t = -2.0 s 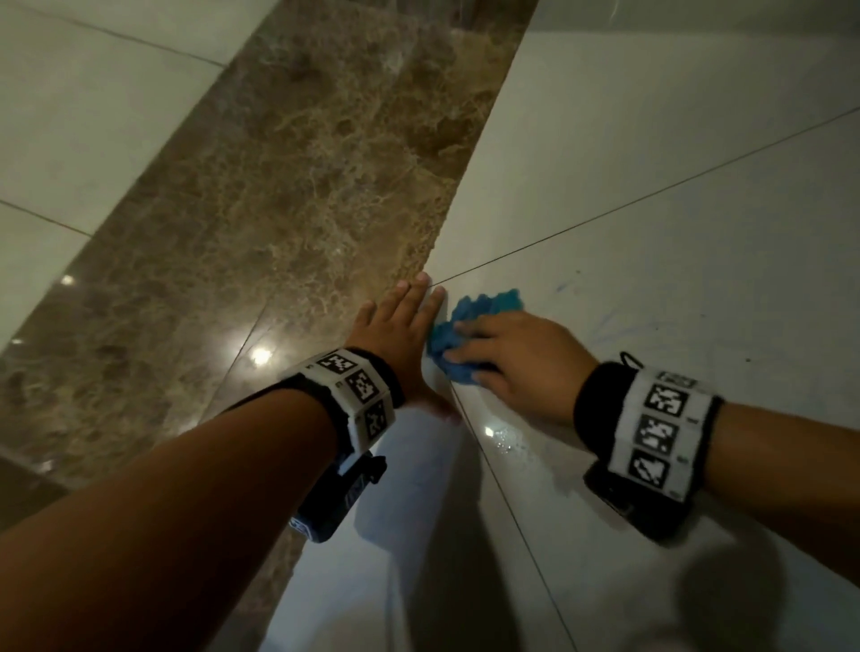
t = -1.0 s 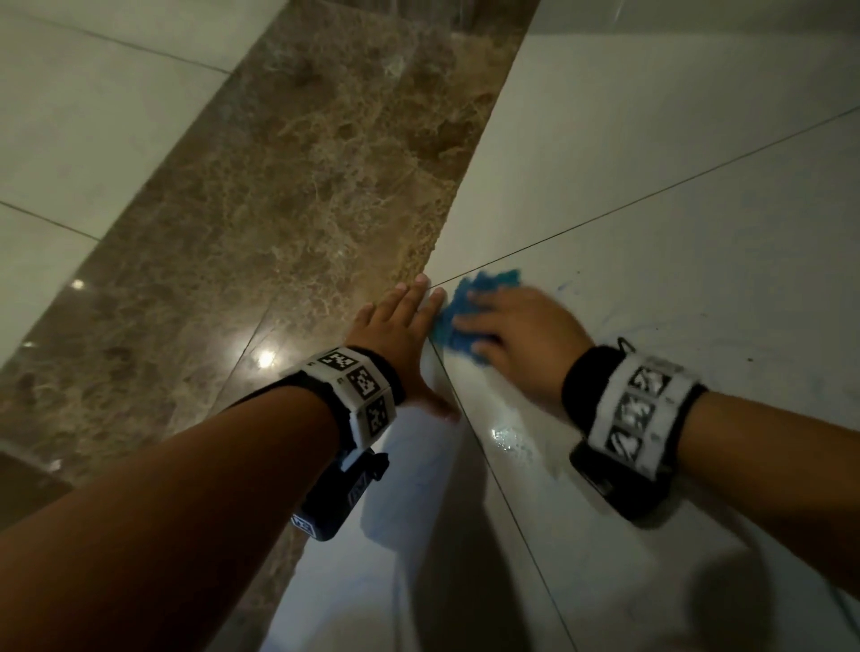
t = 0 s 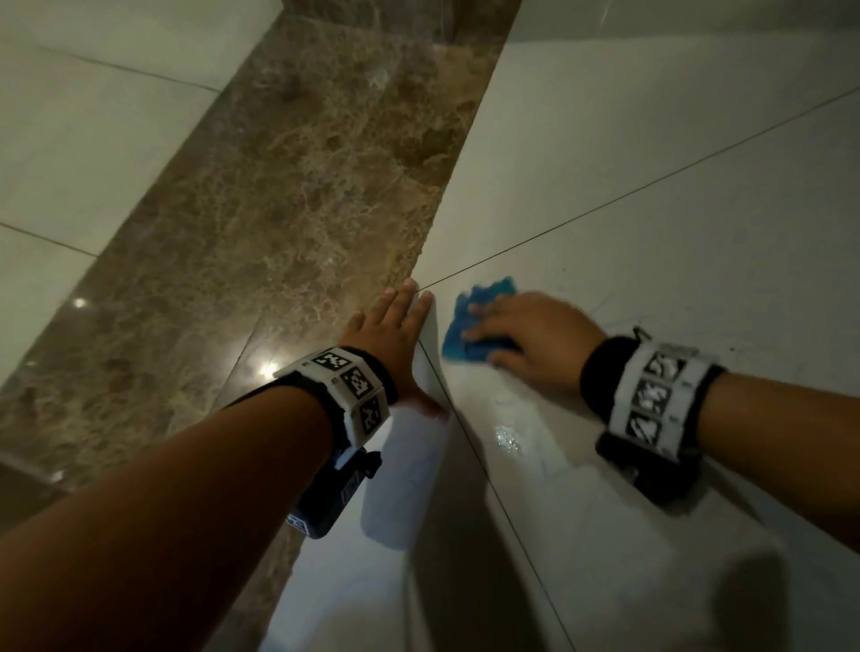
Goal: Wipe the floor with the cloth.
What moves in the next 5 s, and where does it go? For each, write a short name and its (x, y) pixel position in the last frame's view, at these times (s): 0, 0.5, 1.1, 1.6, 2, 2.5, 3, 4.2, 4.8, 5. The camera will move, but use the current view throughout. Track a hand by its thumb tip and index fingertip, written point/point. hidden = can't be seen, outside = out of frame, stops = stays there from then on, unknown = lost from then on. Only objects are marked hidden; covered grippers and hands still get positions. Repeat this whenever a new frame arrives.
blue cloth: (474, 320) (525, 270) (526, 283) (489, 336) (479, 360) (482, 359) (525, 289) (517, 336) (562, 270) (520, 366)
left hand: (449, 413)/(425, 288) (474, 424)/(468, 290) (472, 424)/(467, 289) (472, 424)/(466, 293) (470, 425)/(465, 293) (469, 421)/(465, 292) (503, 414)/(485, 283) (500, 414)/(482, 283) stops
right hand: (485, 354)/(463, 324) (522, 300)/(506, 271) (526, 311)/(508, 282) (503, 376)/(474, 350) (499, 405)/(471, 380) (496, 387)/(465, 363) (536, 315)/(513, 293) (529, 360)/(505, 341) (549, 305)/(540, 268) (520, 406)/(494, 364)

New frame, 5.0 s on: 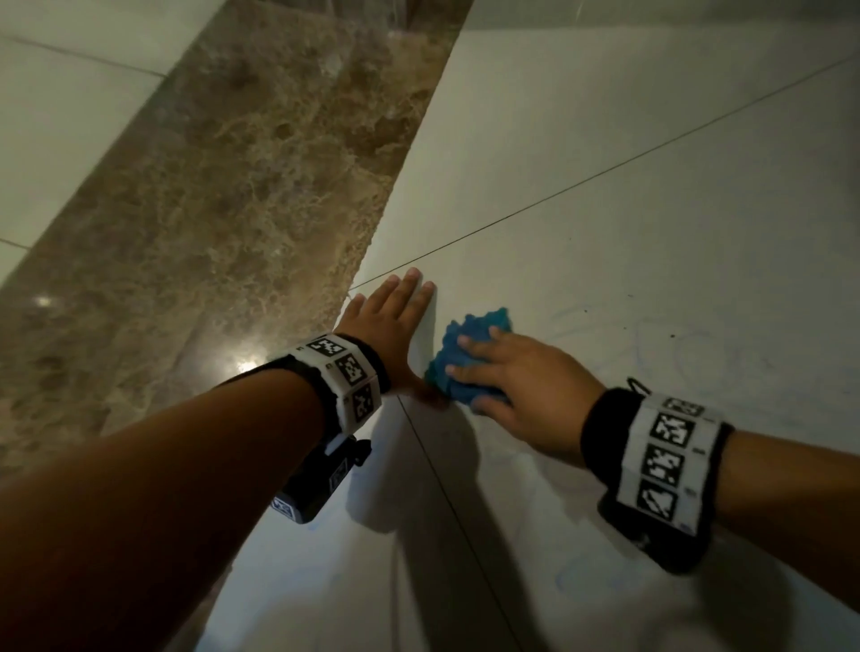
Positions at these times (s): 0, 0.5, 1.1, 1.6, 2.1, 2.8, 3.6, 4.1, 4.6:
blue cloth: (465, 356) (484, 358) (522, 284) (523, 281) (555, 230) (579, 249) (530, 294) (509, 340) (510, 348)
left hand: (447, 403)/(429, 280) (446, 404)/(430, 279) (446, 403)/(429, 278) (476, 401)/(457, 267) (467, 411)/(460, 275) (476, 396)/(489, 263) (503, 425)/(493, 292) (500, 417)/(487, 285) (494, 419)/(485, 286)
right hand: (464, 396)/(441, 354) (488, 389)/(463, 348) (521, 310)/(507, 277) (530, 305)/(511, 278) (557, 253)/(546, 234) (569, 276)/(570, 254) (535, 322)/(516, 291) (517, 368)/(491, 341) (522, 379)/(495, 357)

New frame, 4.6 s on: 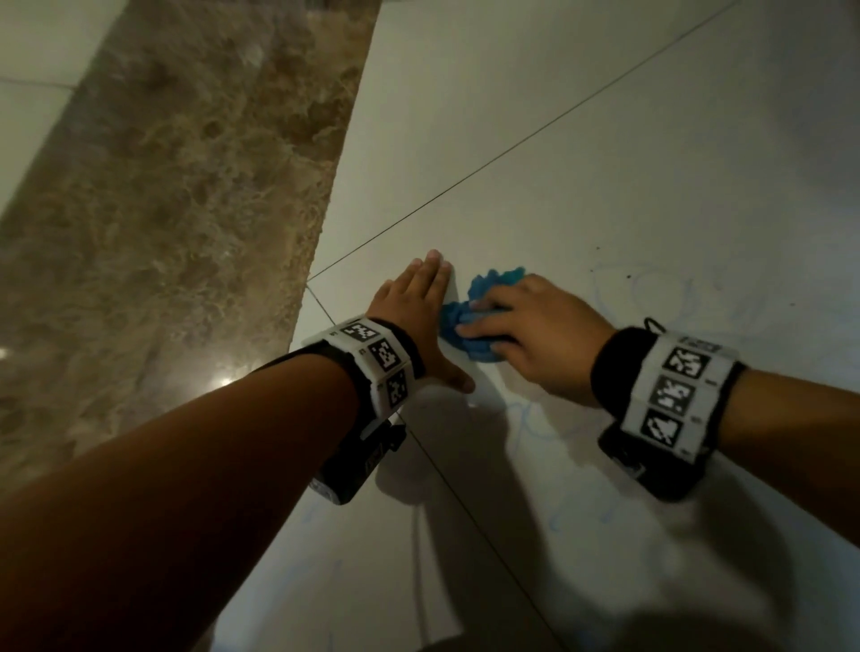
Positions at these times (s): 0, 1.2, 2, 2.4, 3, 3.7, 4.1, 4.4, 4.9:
blue cloth: (476, 313) (479, 331) (492, 303) (493, 330) (520, 278) (482, 349) (501, 325) (620, 203) (572, 258)
left hand: (471, 385)/(443, 257) (470, 385)/(444, 256) (469, 387)/(444, 256) (470, 388)/(445, 256) (469, 387)/(446, 255) (469, 387)/(444, 256) (503, 376)/(473, 246) (495, 388)/(476, 251) (494, 385)/(475, 252)
right hand: (492, 341)/(463, 324) (494, 354)/(470, 326) (504, 319)/(480, 289) (504, 347)/(478, 315) (516, 298)/(505, 268) (496, 365)/(466, 339) (510, 346)/(485, 320) (639, 212)/(620, 193) (570, 278)/(560, 250)

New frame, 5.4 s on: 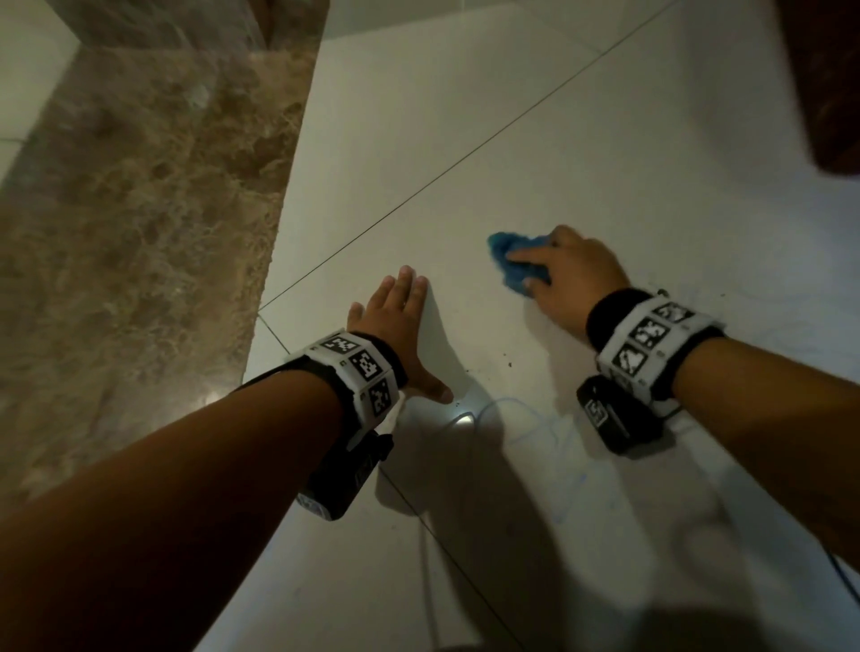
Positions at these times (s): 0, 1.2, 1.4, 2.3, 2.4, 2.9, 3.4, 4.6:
blue cloth: (519, 259) (471, 339) (560, 252) (555, 262) (526, 288) (501, 331) (517, 319) (489, 329)
left hand: (447, 398)/(420, 272) (435, 404)/(419, 273) (434, 404)/(417, 276) (471, 416)/(457, 286) (470, 416)/(456, 286) (469, 416)/(456, 286) (470, 415)/(455, 288) (478, 412)/(456, 286)
right hand: (521, 277)/(511, 252) (493, 348)/(464, 328) (562, 269)/(549, 248) (559, 280)/(547, 256) (536, 310)/(516, 285) (524, 349)/(493, 331) (538, 334)/(509, 313) (508, 347)/(477, 326)

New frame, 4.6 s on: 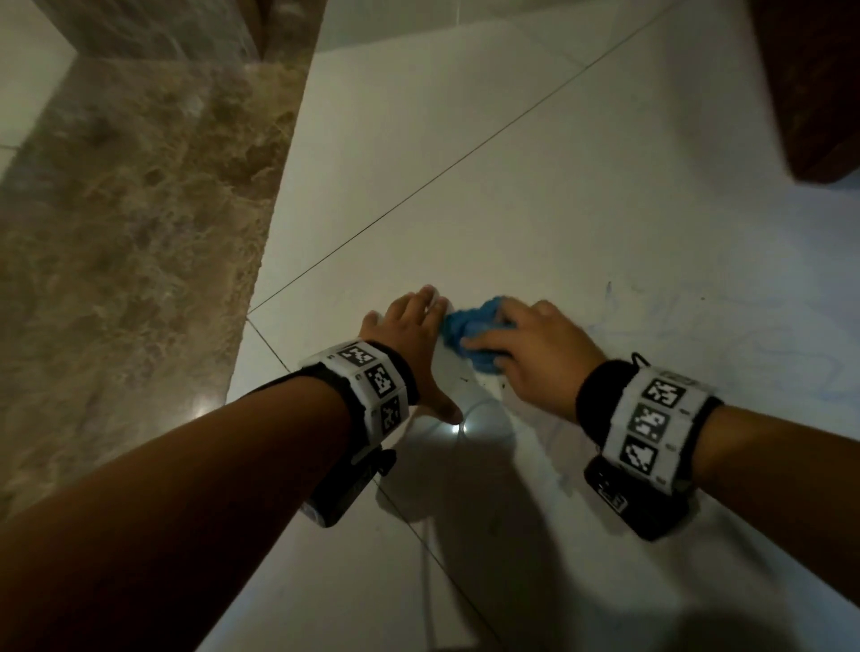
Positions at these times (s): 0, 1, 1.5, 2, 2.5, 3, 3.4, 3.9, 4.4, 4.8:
blue cloth: (474, 332) (546, 293) (542, 313) (588, 276) (557, 314) (569, 291) (553, 328) (582, 284) (609, 265) (594, 291)
left hand: (463, 414)/(442, 290) (511, 394)/(473, 286) (559, 396)/(511, 286) (564, 410)/(531, 292) (544, 397)/(521, 280) (543, 400)/(521, 281) (550, 405)/(522, 284) (542, 407)/(520, 283) (535, 419)/(521, 285) (536, 421)/(521, 285)
right hand: (492, 350)/(462, 330) (561, 311)/(537, 286) (566, 320)/(538, 287) (593, 305)/(582, 275) (570, 333)/(548, 308) (578, 310)/(559, 287) (558, 353)/(534, 328) (588, 307)/(572, 289) (621, 289)/(605, 266) (609, 316)/(589, 294)

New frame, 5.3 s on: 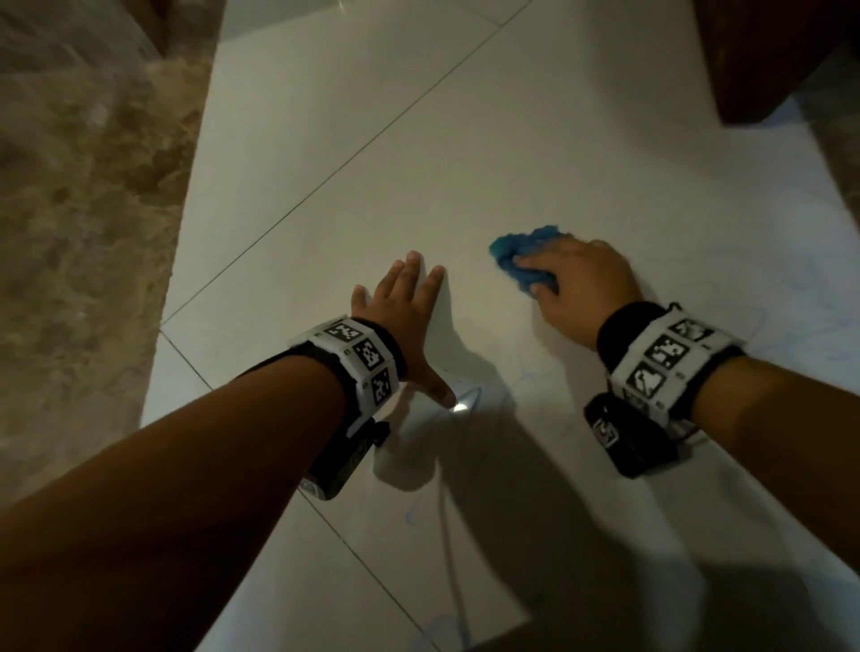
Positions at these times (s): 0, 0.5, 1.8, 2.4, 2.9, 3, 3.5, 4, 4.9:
blue cloth: (523, 257) (496, 291) (537, 249) (503, 277) (551, 242) (535, 259) (512, 309) (556, 255) (519, 320)
left hand: (454, 403)/(437, 265) (455, 402)/(436, 265) (454, 403)/(438, 264) (454, 402)/(438, 264) (454, 402)/(437, 265) (454, 402)/(437, 265) (513, 390)/(476, 256) (504, 406)/(484, 270) (502, 404)/(484, 270)
right hand: (534, 283)/(518, 264) (517, 326)/(490, 310) (548, 278)/(529, 256) (529, 299)/(505, 282) (565, 267)/(546, 245) (548, 289)/(529, 269) (541, 333)/(510, 317) (566, 280)/(548, 259) (536, 349)/(510, 330)

